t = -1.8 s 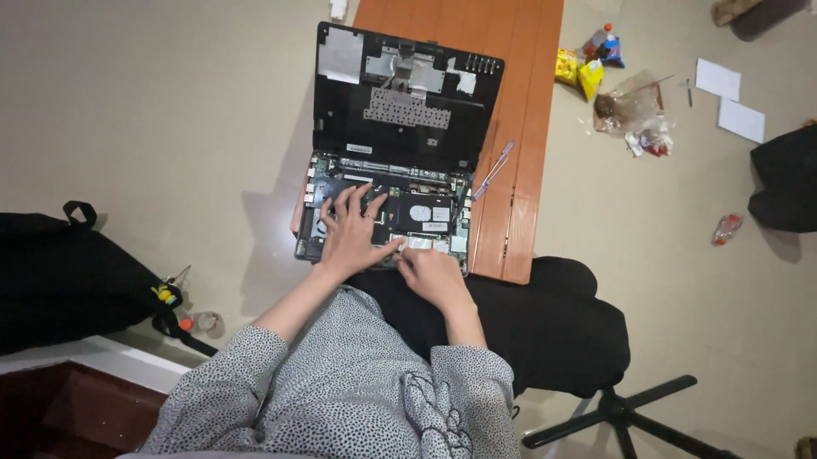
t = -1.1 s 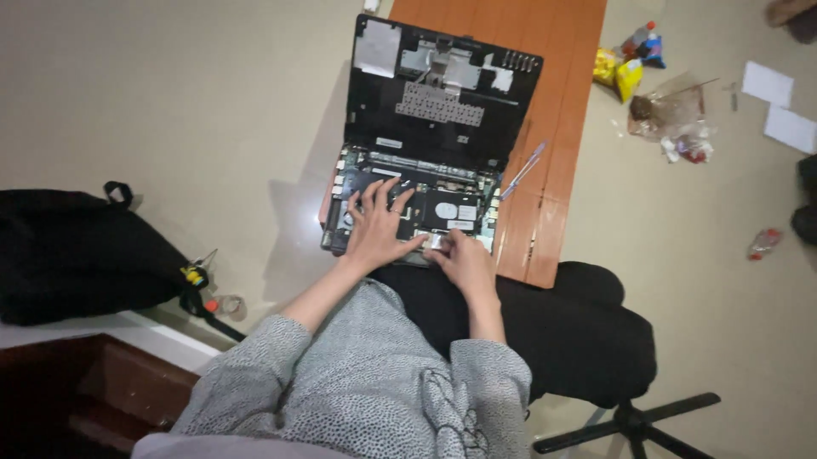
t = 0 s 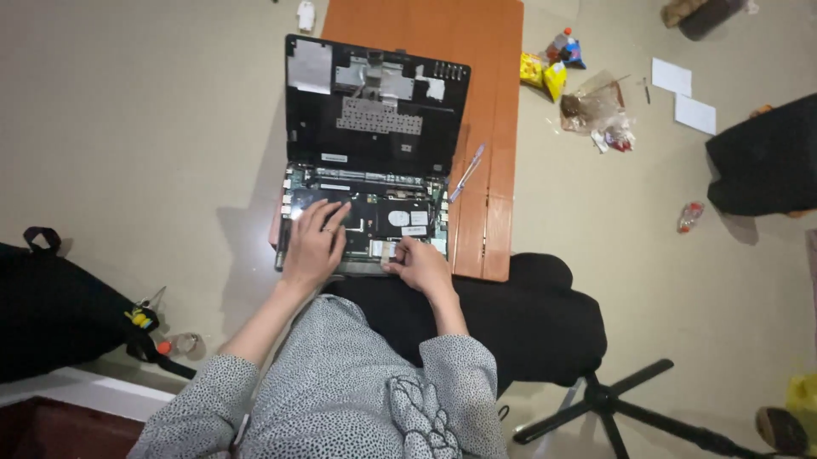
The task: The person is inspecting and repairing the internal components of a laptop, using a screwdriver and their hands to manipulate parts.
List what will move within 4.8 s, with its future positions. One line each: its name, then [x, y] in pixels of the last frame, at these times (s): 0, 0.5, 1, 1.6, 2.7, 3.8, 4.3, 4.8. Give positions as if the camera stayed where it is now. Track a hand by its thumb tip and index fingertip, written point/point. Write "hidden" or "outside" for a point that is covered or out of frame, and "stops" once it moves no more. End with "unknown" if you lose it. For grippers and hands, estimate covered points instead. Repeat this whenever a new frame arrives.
right hand: [386, 270]/[398, 261] [387, 270]/[398, 258] [386, 271]/[401, 258] [389, 267]/[401, 259] [469, 211]/[463, 215] [448, 225]/[448, 229] [457, 234]/[459, 243] [457, 238]/[462, 245]

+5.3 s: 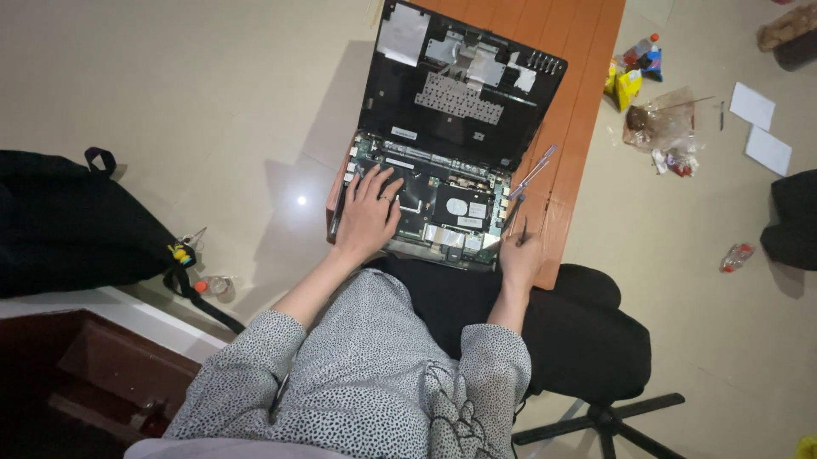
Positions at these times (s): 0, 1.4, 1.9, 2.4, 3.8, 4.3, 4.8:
silver metal tweezers: [523, 231] [517, 226] [520, 228] [525, 217] [471, 211] [467, 211] [502, 218]
right hand: [515, 237]/[513, 241] [509, 235]/[507, 240] [510, 234]/[509, 242] [521, 205]/[530, 201] [480, 200]/[473, 203] [479, 205]/[470, 207] [515, 207]/[504, 206]

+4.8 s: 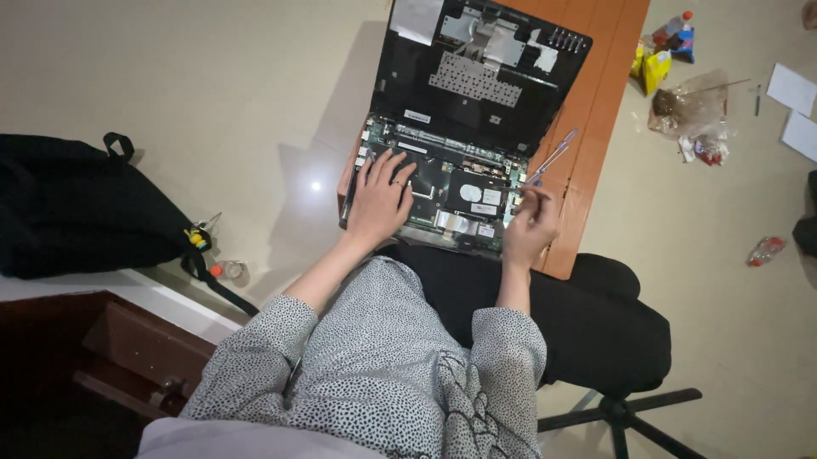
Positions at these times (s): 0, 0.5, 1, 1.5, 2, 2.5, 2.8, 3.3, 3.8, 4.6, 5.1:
silver metal tweezers: [521, 201] [509, 193] [502, 189] [487, 196] [491, 196] [487, 197] [516, 187] [494, 187] [491, 190] [520, 193] [506, 215]
left hand: [409, 187]/[414, 167] [409, 186]/[415, 167] [409, 187]/[414, 167] [410, 188]/[415, 167] [410, 186]/[416, 167] [411, 187]/[416, 167] [410, 187]/[415, 167] [410, 186]/[416, 167] [363, 176]/[362, 151] [344, 173]/[338, 154] [350, 167]/[348, 156]
right hand: [535, 190]/[523, 189] [518, 186]/[507, 187] [506, 186]/[497, 186] [489, 189]/[480, 189] [500, 189]/[493, 194] [500, 188]/[493, 195] [521, 185]/[510, 186] [500, 187]/[492, 182] [497, 190]/[489, 189] [526, 188]/[516, 187] [537, 195]/[519, 202]

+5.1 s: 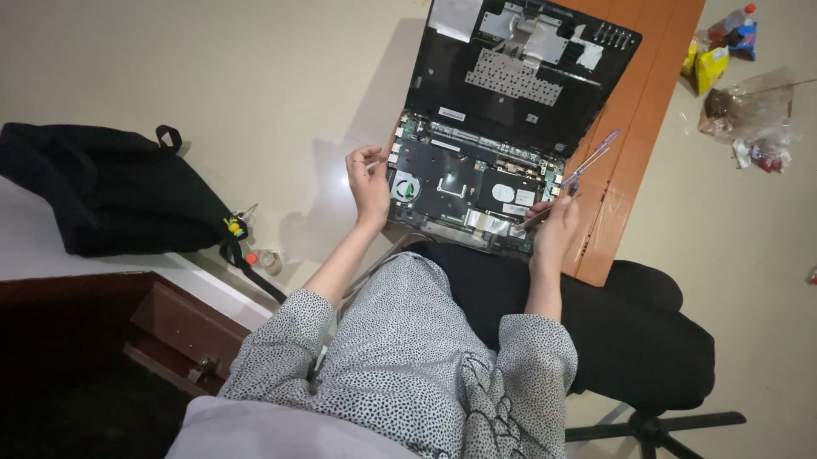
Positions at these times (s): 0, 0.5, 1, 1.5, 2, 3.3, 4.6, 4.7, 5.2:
silver metal tweezers: [536, 217] [731, 234] [639, 186] [609, 181] [613, 179] [431, 185] [433, 182] [432, 183] [434, 176]
left hand: [380, 163]/[379, 152] [408, 162]/[397, 141] [404, 161]/[395, 142] [404, 160]/[396, 143] [405, 161]/[398, 145] [402, 181]/[406, 180] [399, 181]/[412, 185] stops
right hand: [570, 197]/[550, 204] [721, 217]/[719, 216] [621, 187]/[627, 185] [607, 185]/[611, 183] [609, 181]/[616, 181] [419, 182]/[422, 178] stops

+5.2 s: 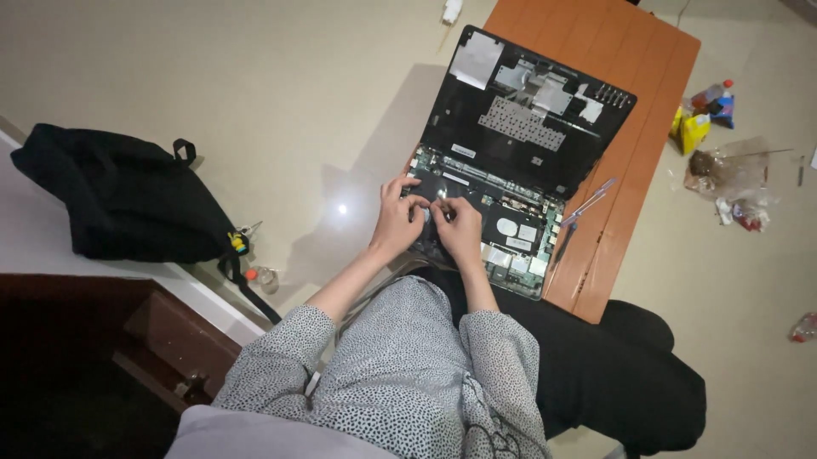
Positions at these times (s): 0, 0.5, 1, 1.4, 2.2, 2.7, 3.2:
left hand: [415, 208]/[427, 209] [427, 207]/[426, 205] [427, 207]/[415, 188] stops

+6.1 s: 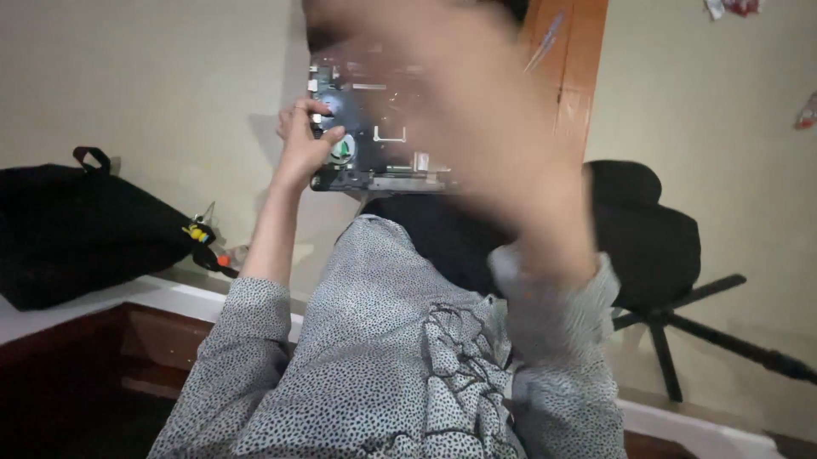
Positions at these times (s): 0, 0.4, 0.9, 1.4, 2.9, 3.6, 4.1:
dark screwdriver with blue cap: [522, 112] [522, 112] [522, 112] [556, 99] [373, 93] [355, 112] [349, 117]
left hand: [341, 129]/[297, 103] [351, 129]/[332, 112] [334, 123]/[331, 117] [332, 126]/[331, 122] [329, 127]/[333, 125] stops
right hand: [496, 15]/[525, 8] [530, 123]/[537, 126] [528, 123]/[536, 115] [548, 110]/[553, 95] [378, 93]/[377, 84] [364, 118]/[357, 113] [357, 122]/[360, 118]

